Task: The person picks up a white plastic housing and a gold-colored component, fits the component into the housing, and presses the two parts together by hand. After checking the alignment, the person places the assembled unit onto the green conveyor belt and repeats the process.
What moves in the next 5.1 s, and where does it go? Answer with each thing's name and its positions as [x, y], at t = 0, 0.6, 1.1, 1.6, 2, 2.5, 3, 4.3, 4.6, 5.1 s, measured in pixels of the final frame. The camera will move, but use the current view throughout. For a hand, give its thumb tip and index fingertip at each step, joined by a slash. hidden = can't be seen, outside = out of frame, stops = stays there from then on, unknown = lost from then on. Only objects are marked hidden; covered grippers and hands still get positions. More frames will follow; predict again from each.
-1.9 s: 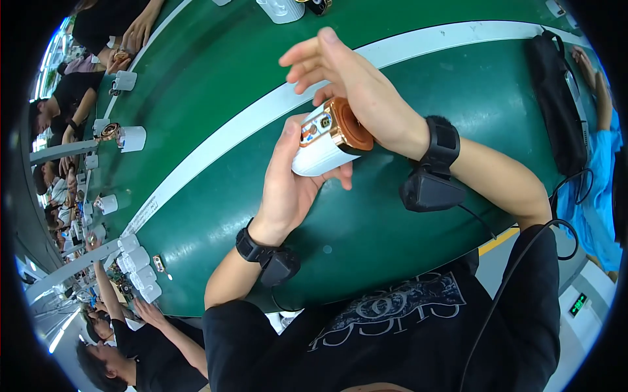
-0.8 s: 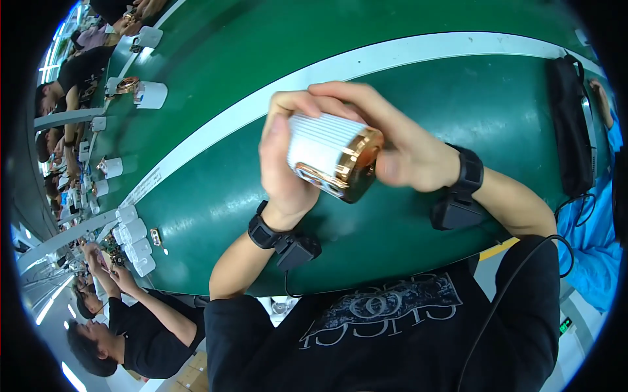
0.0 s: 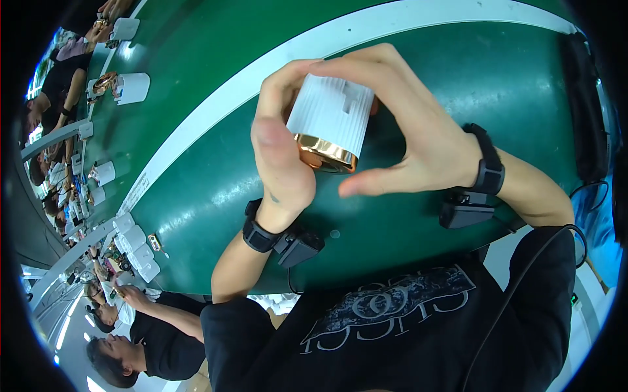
white housing with gold cap fitted: [330, 122] [329, 107] [306, 19] outside outside outside outside hidden hidden hidden
white ribbed plastic housing: outside outside outside outside [343, 20] [398, 66] [409, 105] [454, 124] [464, 127] [443, 121]
gold cap component: outside outside outside outside [399, 5] [332, 70] [375, 96] [419, 138] [408, 127] [429, 133]
left hand: [252, 125]/[313, 64] [235, 45]/[337, 62] [298, 4]/outside outside [386, 56]/outside [376, 130]/[372, 77] [369, 116]/[389, 102] [403, 183]/[411, 106] [431, 163]/[395, 104] [409, 164]/[398, 99]
right hand: [346, 194]/[319, 73] [331, 149]/[316, 66] [310, 51]/outside outside outside [315, 64]/[326, 54] [369, 118]/[357, 63] [418, 148]/[441, 96] [409, 161]/[420, 91] [436, 206]/[417, 71]

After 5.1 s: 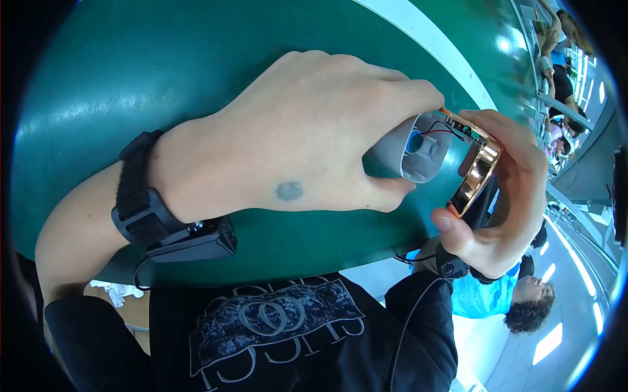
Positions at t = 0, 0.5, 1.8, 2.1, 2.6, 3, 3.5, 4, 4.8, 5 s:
white ribbed plastic housing: [412, 147] [414, 157] [400, 132] [390, 128] [468, 32] [512, 60] stops
gold cap component: [475, 170] [477, 178] [433, 151] [424, 166] [504, 32] [538, 67] stops
white ribbed plastic housing: hidden hidden hidden hidden outside outside outside outside outside [355, 21]
gold cap component: hidden hidden hidden hidden hidden hidden hidden outside [314, 15] [314, 109]
left hand: [382, 172]/[424, 109] [377, 188]/[430, 115] [398, 180]/[405, 134] [428, 167]/[413, 138] unknown
right hand: [425, 232]/[483, 115] [417, 245]/[484, 113] [380, 204]/[426, 114] [369, 169]/[417, 106] [444, 26]/[477, 7] [479, 36]/[525, 29] outside outside [503, 67]/[494, 57] [506, 86]/[536, 72]

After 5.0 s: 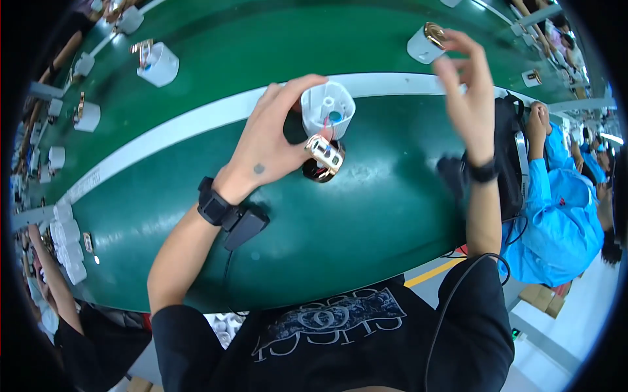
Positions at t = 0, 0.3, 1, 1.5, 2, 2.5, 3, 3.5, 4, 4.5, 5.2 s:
white ribbed plastic housing: [328, 109] [324, 113] [324, 105] [319, 117] [329, 140] [328, 173] [326, 191] [337, 184] [329, 194] [328, 197] [312, 213]
gold cap component: [323, 160] [306, 172] [311, 155] [324, 120] [307, 125] [308, 158] [321, 189] [338, 182] [345, 184] [348, 188] [334, 200]
left hand: [327, 129]/[322, 77] [316, 144]/[324, 90] [326, 135]/[319, 81] [320, 139]/[321, 91] [336, 129]/[345, 108] [327, 162]/[349, 143] [331, 177]/[355, 154] [344, 207]/[353, 156] [327, 198]/[363, 163] [325, 184]/[357, 157] [321, 208]/[358, 180]
right hand: [431, 74]/[447, 42] [330, 182]/[300, 141] [339, 167]/[342, 124] [340, 132]/[342, 83] [337, 139]/[325, 101] [334, 180]/[339, 126] [361, 224]/[336, 145] [376, 230]/[349, 134] [380, 234]/[357, 132] [384, 240]/[358, 136] [375, 240]/[346, 157]

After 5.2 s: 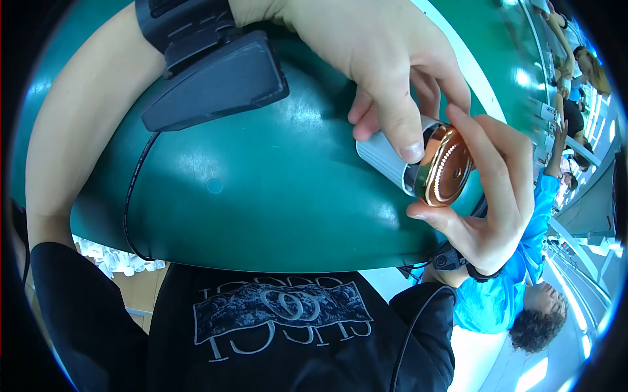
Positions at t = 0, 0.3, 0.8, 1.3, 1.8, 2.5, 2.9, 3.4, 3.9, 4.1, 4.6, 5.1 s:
white ribbed plastic housing: [392, 157] [399, 146] [443, 129] hidden hidden [511, 158] [479, 157] [474, 127] [599, 179] hidden [595, 128] [536, 112]
gold cap component: [444, 165] [425, 171] [456, 175] [466, 129] [464, 140] [465, 144] [444, 131] [459, 129] [522, 168] [567, 178] [575, 97] [537, 106]
left hand: [455, 172]/[447, 151] [418, 201]/[402, 162] [430, 188]/[428, 151] [472, 145]/[467, 98] [463, 153]/[453, 101] [477, 157]/[464, 100] [478, 95]/[443, 94] [461, 145]/[458, 111] [537, 188]/[554, 84] [610, 170]/[579, 70] unknown
right hand: [405, 227]/[454, 116] [392, 228]/[437, 128] [393, 226]/[464, 121] [430, 142]/[486, 99] [415, 154]/[483, 100] [434, 153]/[489, 99] [500, 47]/[499, 30] [501, 47]/[451, 31] [577, 196]/[515, 71] [606, 214]/[562, 75] [602, 156]/[591, 109] [524, 97]/[532, 103]

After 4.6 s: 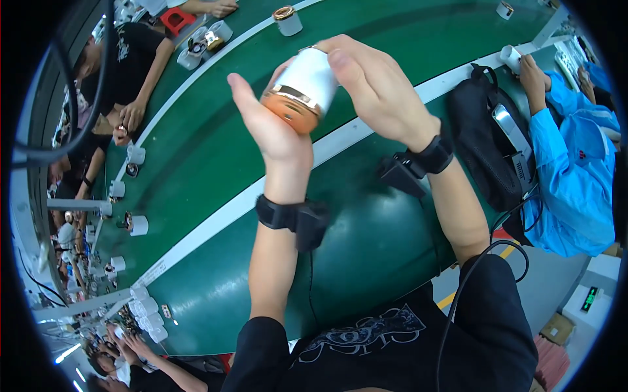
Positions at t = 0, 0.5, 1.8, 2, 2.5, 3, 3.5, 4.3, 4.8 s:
white ribbed plastic housing: [307, 78] [394, 50] [277, 155] [277, 155] hidden hidden hidden hidden hidden
gold cap component: [290, 109] [398, 36] hidden hidden hidden hidden hidden hidden hidden
white ribbed plastic housing: [287, 120] [287, 120] [270, 228] [275, 227] [277, 225] [282, 234] [283, 232] [283, 234] [288, 231]
gold cap component: [318, 47] [318, 47] [298, 195] [304, 186] [304, 206] [312, 187] [299, 199] [302, 203] [296, 198]
left hand: [222, 79]/[286, 57] [345, 72]/[310, 63] [321, 225]/[304, 179] [321, 223]/[312, 183] [305, 203]/[314, 181] [304, 206]/[315, 185] [325, 228]/[315, 179] [324, 228]/[318, 185] [326, 226]/[318, 185]
right hand: [330, 62]/[315, 45] [382, 58]/[398, 38] [327, 205]/[294, 164] [321, 203]/[317, 161] [331, 222]/[299, 182] [300, 178]/[325, 174] [302, 196]/[327, 179] [314, 196]/[328, 183] [301, 194]/[325, 176]

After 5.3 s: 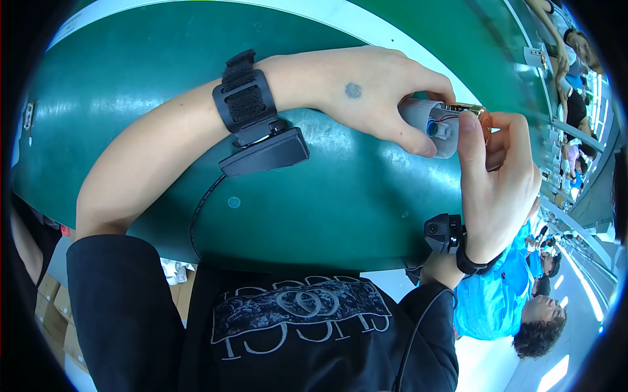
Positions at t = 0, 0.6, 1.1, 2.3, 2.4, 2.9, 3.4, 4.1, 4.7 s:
white ribbed plastic housing: [430, 125] [421, 124] [425, 130] [427, 135] [429, 137] [421, 120] [400, 117] [408, 130] [428, 136]
gold cap component: [475, 117] [446, 143] [464, 146] [475, 143] [476, 143] [469, 133] [453, 138] [456, 136] [478, 140]
left hand: [426, 155]/[436, 108] [431, 142]/[447, 117] [432, 147]/[452, 109] [412, 158]/[440, 111] [415, 159]/[443, 112] [421, 153]/[444, 103] [403, 151]/[429, 101] [390, 153]/[425, 103] [404, 152]/[436, 109]
right hand: [453, 113]/[486, 132] [438, 180]/[471, 110] [435, 174]/[472, 109] [439, 155]/[478, 113] [441, 156]/[480, 112] [437, 145]/[471, 106] [426, 146]/[460, 114] [406, 163]/[460, 102] [431, 182]/[490, 110]

